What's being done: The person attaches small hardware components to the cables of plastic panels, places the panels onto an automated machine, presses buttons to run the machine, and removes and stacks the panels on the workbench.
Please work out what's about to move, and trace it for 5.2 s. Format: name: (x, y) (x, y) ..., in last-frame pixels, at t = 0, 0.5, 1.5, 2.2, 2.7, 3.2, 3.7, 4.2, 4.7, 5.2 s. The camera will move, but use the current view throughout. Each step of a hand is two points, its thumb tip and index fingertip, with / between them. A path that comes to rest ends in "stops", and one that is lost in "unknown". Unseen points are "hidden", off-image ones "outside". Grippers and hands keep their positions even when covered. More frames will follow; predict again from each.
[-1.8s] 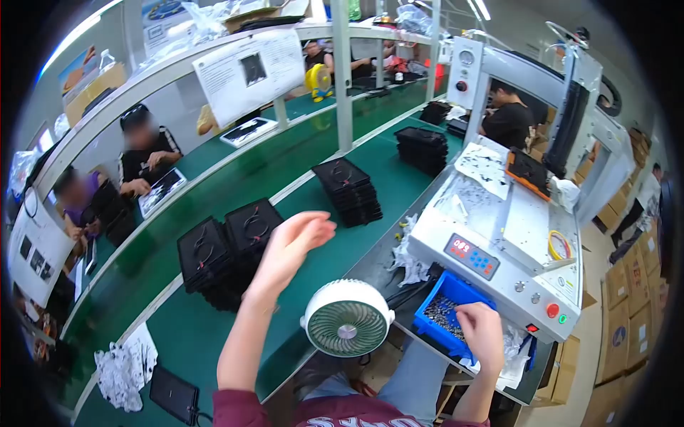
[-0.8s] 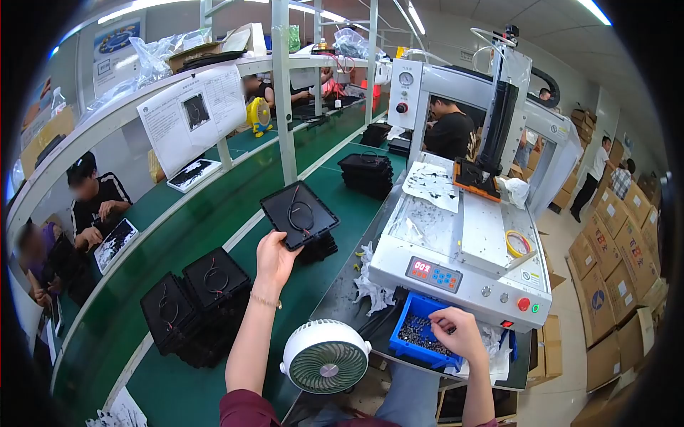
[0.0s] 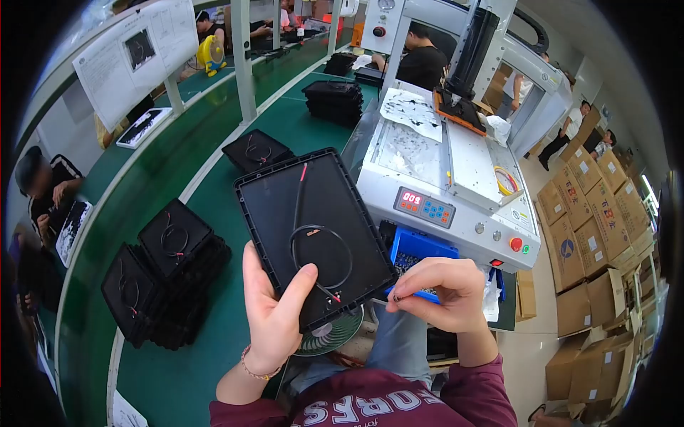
black plastic panel with coiled cable: (313, 236) (322, 243) (338, 255) (359, 271) (350, 252) (460, 236) (564, 227) (570, 236) (553, 190) (479, 145)
black plastic panel with coiled cable: (461, 109) (461, 109) (461, 109) (461, 109) (461, 109) (461, 109) (461, 109) (469, 150) (457, 118) (389, 112)
small metal cable fitting: (392, 299) (356, 314) hidden hidden hidden hidden hidden hidden hidden hidden
right hand: (396, 304)/(396, 294) (367, 319)/(366, 308) (381, 303)/(382, 256) (380, 255)/(372, 215) (348, 314)/(393, 215) (438, 295)/(469, 200) (549, 264)/(572, 213) (558, 260)/(576, 229) (539, 206)/(567, 188) (451, 143)/(491, 133)

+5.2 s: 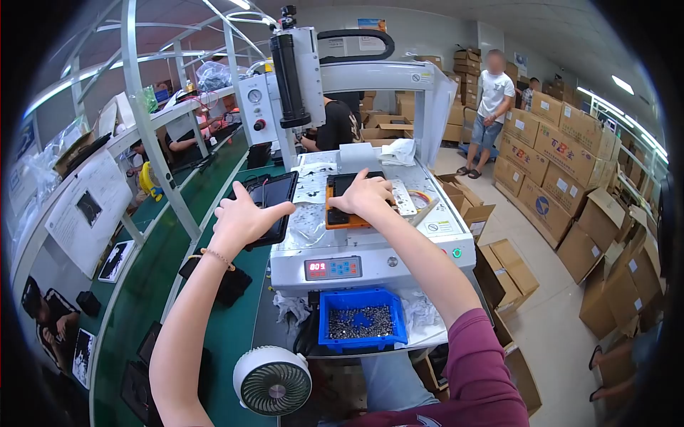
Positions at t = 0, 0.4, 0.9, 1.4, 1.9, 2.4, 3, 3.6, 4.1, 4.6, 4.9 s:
black plastic panel with coiled cable: (267, 208) (272, 226) (275, 230) (295, 254) (340, 293) (358, 331) (337, 349) (218, 338) (222, 345) (228, 349) (233, 348)
left hand: (291, 211)/(232, 186) (290, 235)/(234, 202) (292, 242)/(235, 202) (317, 276)/(261, 218) (358, 326)/(301, 254) (255, 285)/(319, 310) (266, 340)/(352, 330) (170, 363)/(214, 305) (182, 378)/(218, 315) (195, 387)/(223, 317) (197, 386)/(229, 318)
right hand: (331, 204)/(371, 171) (329, 204)/(359, 172) (404, 185)/(414, 167) (452, 274)/(464, 249) (419, 286)/(407, 264) (409, 287)/(389, 269) (352, 340)/(331, 339) (352, 404)/(336, 392) (293, 393)/(288, 388) (288, 390)/(291, 387) (287, 388)/(294, 386)

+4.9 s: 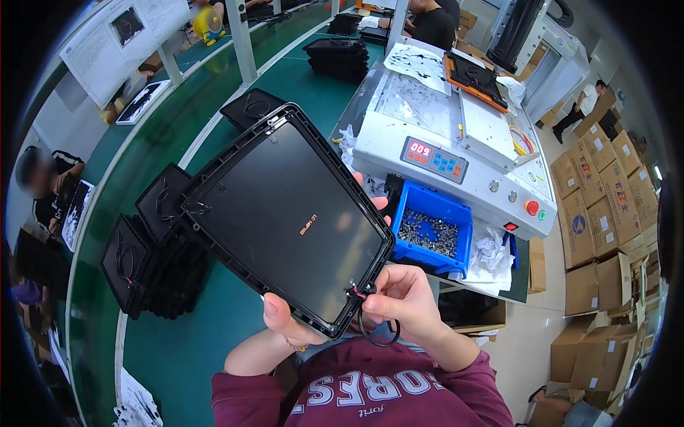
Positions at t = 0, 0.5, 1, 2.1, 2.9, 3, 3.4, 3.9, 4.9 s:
black plastic panel with coiled cable: (289, 218) (289, 219) (302, 232) (156, 362) (194, 426) (195, 426) (193, 425) outside hidden
left hand: (242, 297)/(326, 168) (265, 306)/(337, 172) (304, 312)/(354, 186) (136, 395)/(145, 310) outside outside (198, 400)/outside outside (153, 161)/(175, 148)
right hand: (365, 302)/(372, 300) (370, 304)/(376, 298) (370, 301)/(370, 300) (349, 351)/(299, 298) (317, 370)/(302, 372) (322, 373)/(310, 373) (331, 360)/(318, 363) (326, 354)/(317, 342) (243, 130)/(274, 87)

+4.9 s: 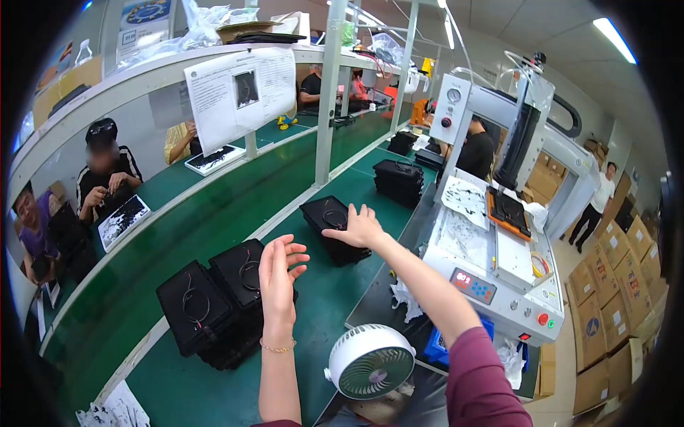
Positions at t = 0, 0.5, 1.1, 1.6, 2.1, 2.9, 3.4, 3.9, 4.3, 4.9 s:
black plastic panel with coiled cable: (327, 216) (324, 211) (365, 260) (367, 267) (371, 270) (406, 295) (407, 295) (409, 298) (408, 295) (419, 288)
small metal cable fitting: hidden hidden hidden hidden (447, 343) (433, 344) (428, 344) (428, 348) hidden hidden
left hand: (277, 242)/(293, 238) (305, 240)/(307, 239) (365, 262)/(360, 249) (371, 268)/(365, 252) (373, 269)/(365, 253) (409, 299)/(395, 271) (407, 300)/(393, 270) (409, 299)/(396, 272) (407, 297)/(395, 271) (418, 298)/(421, 278)
right hand: (327, 234)/(356, 204) (326, 239)/(353, 191) (469, 340)/(462, 333) (452, 343)/(453, 337) (451, 345)/(453, 339) (449, 353)/(442, 342) (435, 351)/(433, 337) (435, 354)/(437, 340) (439, 352)/(439, 323) (426, 346)/(458, 263)

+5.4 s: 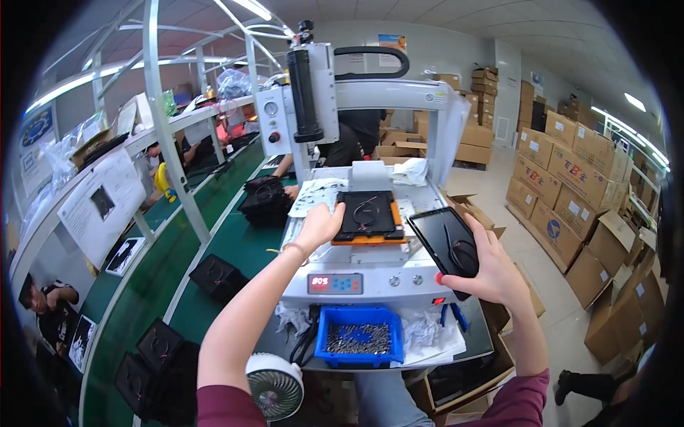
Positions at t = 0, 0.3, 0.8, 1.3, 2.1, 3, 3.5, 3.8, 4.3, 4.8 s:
black plastic panel with coiled cable: (367, 212) (373, 213) (363, 196) (240, 266) (215, 307) (224, 300) (239, 296) (253, 301) (325, 337) (302, 342)
black plastic panel with coiled cable: (449, 246) (477, 256) (443, 222) (364, 211) (368, 214) stops
left hand: (343, 203)/(328, 216) (387, 201)/(342, 201) (385, 194)/(329, 175) (257, 271)/(206, 252) (223, 308)/(183, 300) (229, 306)/(189, 297) (214, 301)/(203, 288) (178, 315)/(226, 295) (297, 366)/(327, 315) (259, 336)/(317, 316)
right hand: (447, 281)/(472, 217) (476, 288)/(500, 230) (440, 254)/(467, 205) (337, 224)/(378, 193) (253, 258)/(254, 223) (220, 256)/(236, 266) (256, 270)/(247, 275) (284, 267)/(269, 275) (373, 270)/(375, 242) (384, 304)/(380, 293)

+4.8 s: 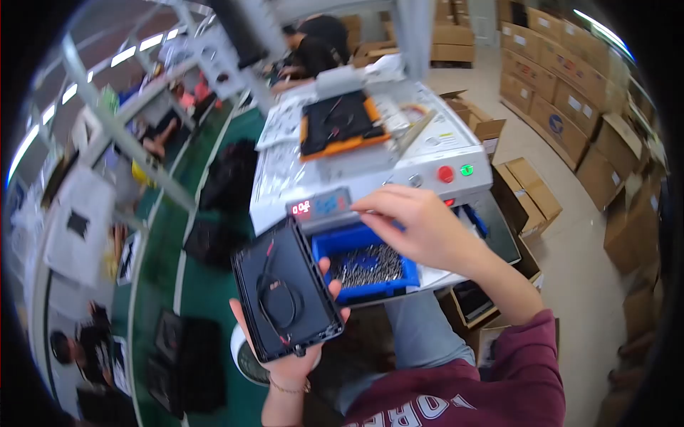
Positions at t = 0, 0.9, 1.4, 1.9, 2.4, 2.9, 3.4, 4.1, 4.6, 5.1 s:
black plastic panel with coiled cable: (286, 290) (286, 303) (223, 310) (236, 308) (243, 308) (249, 318) (250, 321) (222, 389) outside outside
left hand: (229, 299)/(292, 256) (229, 309)/(304, 275) (191, 337)/(231, 273) (201, 339)/(238, 274) (212, 345)/(242, 279) (224, 366)/(244, 287) (239, 364)/(251, 292) outside/(206, 363) outside outside
right hand: (369, 221)/(361, 207) (295, 274)/(274, 270) (328, 370)/(310, 336) (305, 349)/(311, 348) (304, 343)/(309, 344) (313, 342)/(317, 344) (312, 342)/(316, 346) (283, 394)/(283, 385) (308, 409)/(291, 393) (332, 392)/(321, 377)

